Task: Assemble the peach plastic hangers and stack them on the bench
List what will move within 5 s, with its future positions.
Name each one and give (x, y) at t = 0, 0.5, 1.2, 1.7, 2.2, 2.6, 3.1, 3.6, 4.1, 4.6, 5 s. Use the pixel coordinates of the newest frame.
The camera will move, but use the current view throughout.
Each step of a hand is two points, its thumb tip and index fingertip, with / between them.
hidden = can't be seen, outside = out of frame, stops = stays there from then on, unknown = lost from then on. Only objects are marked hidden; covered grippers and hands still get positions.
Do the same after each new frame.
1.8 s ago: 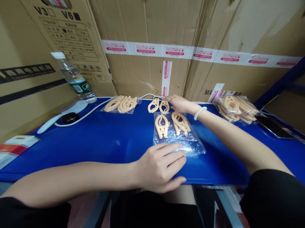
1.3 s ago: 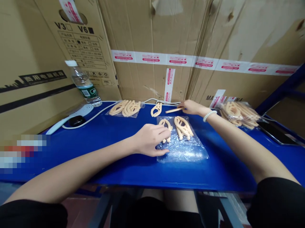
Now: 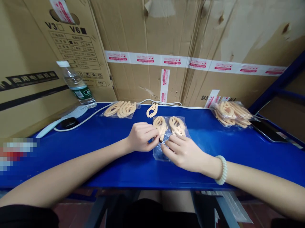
clear plastic bag of peach hangers: (171, 133) (174, 138) (173, 138) (173, 140) (173, 137) (171, 137) (172, 135) (170, 130) stops
folded peach plastic hanger: (152, 111) (152, 111) (166, 118) (197, 133) (173, 139) (174, 127) stops
left hand: (159, 135)/(157, 138) (160, 139)/(158, 141) (159, 137)/(158, 140) (166, 143)/(165, 137) (163, 134)/(164, 136) (163, 133)/(165, 136) (150, 142)/(160, 144) (154, 144)/(154, 147) (153, 134)/(154, 130) (152, 134)/(153, 136) (152, 136)/(158, 137)
right hand: (167, 146)/(164, 146) (162, 110)/(153, 107) unknown

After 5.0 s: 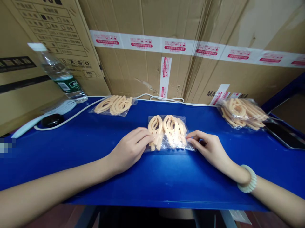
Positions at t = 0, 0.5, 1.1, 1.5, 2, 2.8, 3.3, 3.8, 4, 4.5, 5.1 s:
clear plastic bag of peach hangers: (169, 134) (168, 133) (184, 141) (242, 141) (249, 108) (253, 108) stops
folded peach plastic hanger: (155, 132) (155, 132) (176, 140) (235, 142) (243, 107) hidden hidden hidden hidden hidden hidden
folded peach plastic hanger: (171, 130) (171, 130) (189, 137) (255, 141) (263, 107) hidden hidden hidden hidden hidden hidden
clear plastic bag: (113, 105) (113, 105) (113, 105) (113, 105) (113, 105) (113, 105) (121, 104) (119, 104) (133, 112) (163, 137) (161, 138)
left hand: (148, 140)/(154, 141) (150, 151)/(150, 149) (159, 148)/(164, 151) (216, 114)/(214, 119) unknown
right hand: (189, 139)/(187, 141) (188, 151)/(186, 143) (214, 142)/(210, 147) (278, 111)/(270, 121) (273, 91)/(271, 90) (272, 85)/(268, 81) (150, 111)/(144, 108) (123, 114)/(122, 106) (141, 127)/(135, 116) (182, 153)/(169, 137) (181, 136)/(181, 136)

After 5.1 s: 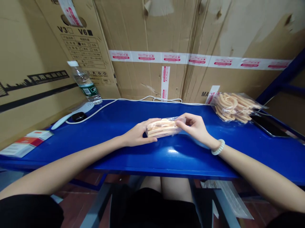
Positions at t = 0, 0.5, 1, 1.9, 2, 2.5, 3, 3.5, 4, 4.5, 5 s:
clear plastic bag: (163, 128) (166, 131) (164, 130) (178, 117) (179, 116) (179, 109) (176, 90) (139, 93) (127, 108) (127, 109) (117, 112)
left hand: (157, 139)/(162, 121) (156, 117)/(159, 117) (156, 120)/(155, 119) (166, 101)/(169, 105) (168, 98)/(170, 101) (175, 86)/(177, 90) (175, 65)/(182, 72) (126, 82)/(127, 85) (128, 94)/(128, 85) (135, 109)/(135, 104) (147, 102)/(150, 99)
right hand: (177, 121)/(177, 123) (177, 113)/(179, 117) (177, 128)/(176, 129) (192, 118)/(188, 118) (192, 118)/(188, 118) (190, 117)/(189, 113) (191, 117)/(190, 111) (190, 117)/(190, 111) (202, 130)/(194, 112) (200, 129)/(193, 115) (195, 130)/(192, 118)

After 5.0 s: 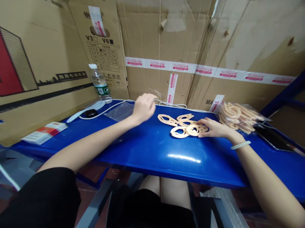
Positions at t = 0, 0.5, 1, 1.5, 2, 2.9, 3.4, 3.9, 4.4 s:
folded peach plastic hanger: (167, 120) (163, 109) (161, 107) stops
folded peach plastic hanger: (185, 117) (182, 112) (182, 111) stops
folded peach plastic hanger: (188, 123) (179, 116) (179, 112) (173, 111) stops
folded peach plastic hanger: (196, 130) (184, 121) (183, 116) (186, 114) stops
peach plastic folding hanger: (180, 132) (169, 118) (169, 113) (181, 126) (177, 125) (176, 134) (172, 141) (168, 142) (166, 129)
small curved peach hanger end piece: hidden hidden hidden hidden hidden hidden hidden (199, 143) (194, 124)
left hand: (155, 106)/(157, 103) (171, 119)/(172, 113) (171, 120)/(174, 113) (175, 129)/(179, 120) (172, 121)/(172, 122) (179, 130)/(175, 132) (178, 134)/(175, 140) (180, 131)/(176, 139) (167, 112)/(175, 119)
right hand: (197, 136)/(195, 124) (187, 125)/(187, 117) (188, 119)/(188, 114) (185, 128)/(185, 123) (187, 126)/(188, 125) (184, 130)/(185, 128) (186, 134)/(180, 137) (189, 133)/(185, 136) (195, 129)/(196, 118)

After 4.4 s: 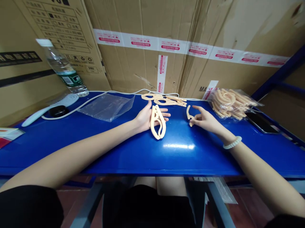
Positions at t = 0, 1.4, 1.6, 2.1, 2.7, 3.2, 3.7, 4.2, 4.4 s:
peach plastic folding hanger: (158, 122) (166, 124) (166, 119) (165, 119) (161, 116) stops
curved peach hanger arm: hidden (182, 116) (194, 116) (197, 120) (190, 111) (182, 116) stops
left hand: (158, 103)/(168, 110) (170, 121)/(170, 119) (172, 117)/(168, 119) (170, 114)/(167, 119) (161, 109)/(162, 115) (162, 109)/(162, 115) (162, 109)/(163, 115) (163, 113)/(165, 111) (163, 113)/(165, 111)
right hand: (190, 120)/(191, 107) (173, 134)/(173, 134) (175, 130)/(176, 132) (175, 129)/(178, 132) (186, 121)/(183, 123) (191, 121)/(186, 118) (186, 122)/(180, 119) (188, 121)/(182, 122) (189, 120)/(182, 122)

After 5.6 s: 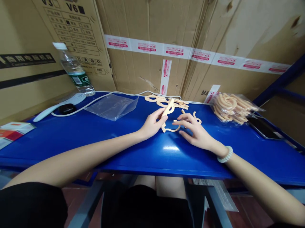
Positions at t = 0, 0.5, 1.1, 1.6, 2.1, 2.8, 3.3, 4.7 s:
peach plastic folding hanger: (166, 117) (169, 115) (170, 127) (166, 128) (153, 124) (158, 123) (162, 120) (160, 125)
small curved peach hanger end piece: hidden (188, 122) (188, 139) (177, 128) (196, 116) (196, 119) (194, 115) (194, 115)
peach plastic hanger hook: (173, 130) (168, 130) (162, 137) (162, 141) (159, 127) (167, 121) (176, 115) (180, 118)
left hand: (168, 116)/(171, 109) (167, 116)/(171, 113) (172, 126)/(168, 126) (172, 126)/(166, 128) (164, 109)/(164, 116) (161, 109)/(162, 110) (160, 109)/(160, 106) (167, 129)/(166, 132)
right hand: (180, 130)/(173, 124) (187, 118)/(185, 113) (177, 127)/(176, 134) (176, 132)/(177, 137) (200, 113)/(196, 114) (193, 117)/(186, 114) (169, 131)/(170, 129) (170, 133)/(171, 132)

